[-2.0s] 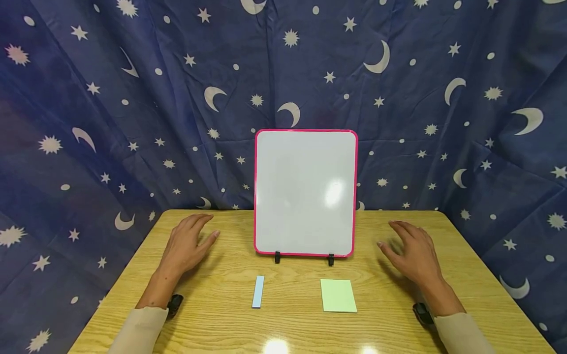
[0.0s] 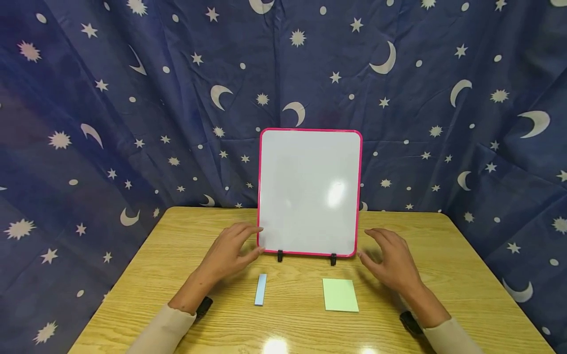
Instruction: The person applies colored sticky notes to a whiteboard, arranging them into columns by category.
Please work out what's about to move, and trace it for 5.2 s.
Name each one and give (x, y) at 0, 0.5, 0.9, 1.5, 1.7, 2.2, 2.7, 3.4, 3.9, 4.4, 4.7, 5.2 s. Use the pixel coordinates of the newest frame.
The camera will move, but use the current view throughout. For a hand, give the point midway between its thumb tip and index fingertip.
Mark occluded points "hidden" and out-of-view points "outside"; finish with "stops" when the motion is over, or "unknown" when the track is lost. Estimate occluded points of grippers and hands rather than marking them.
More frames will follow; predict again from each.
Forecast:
left hand: (262, 239) (272, 245) (278, 249) (289, 256) (292, 258) (297, 264) (304, 268) (313, 277) (321, 283) (327, 290) (329, 292) (331, 296)
right hand: (362, 243) (358, 245) (355, 248) (351, 250) (348, 252) (343, 257) (339, 262) (336, 272) (334, 281) (335, 292) (336, 295) (336, 298)

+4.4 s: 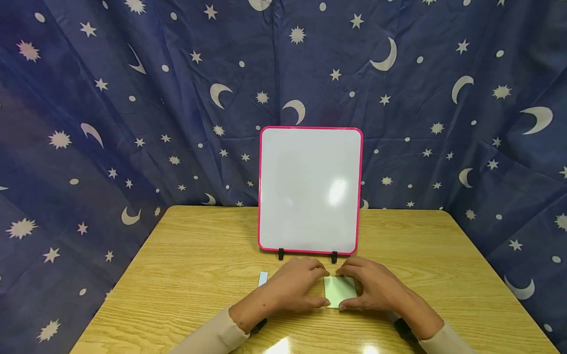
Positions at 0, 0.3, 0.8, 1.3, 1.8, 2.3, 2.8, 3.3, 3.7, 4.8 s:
left hand: (327, 288) (330, 290) (331, 294) (334, 298) (334, 297) (333, 292) (333, 290) (332, 291) (335, 288) (350, 313)

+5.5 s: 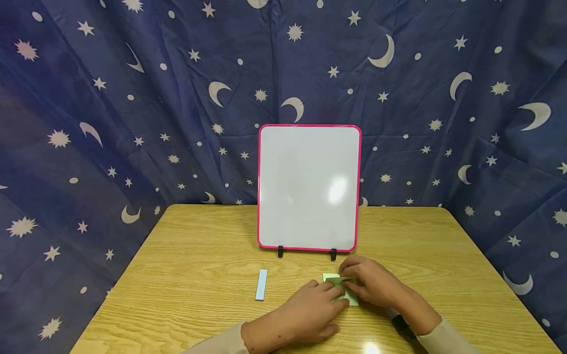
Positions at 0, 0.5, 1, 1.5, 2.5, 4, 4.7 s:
light green square sticky note: (338, 279) (339, 279) (338, 277) (338, 276) (337, 274) (337, 267) (337, 263)
right hand: (341, 283) (340, 281) (341, 280) (343, 279) (343, 275) (341, 267) (340, 262)

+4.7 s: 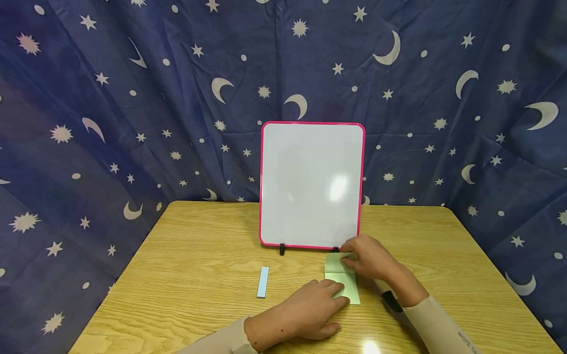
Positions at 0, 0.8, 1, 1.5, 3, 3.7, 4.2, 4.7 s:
light green square sticky note: (339, 262) (340, 241) (340, 239) (340, 230) (341, 211) (340, 203) (340, 199) (339, 197)
right hand: (342, 261) (342, 244) (344, 242) (344, 233) (349, 214) (347, 206) (348, 202) (349, 199)

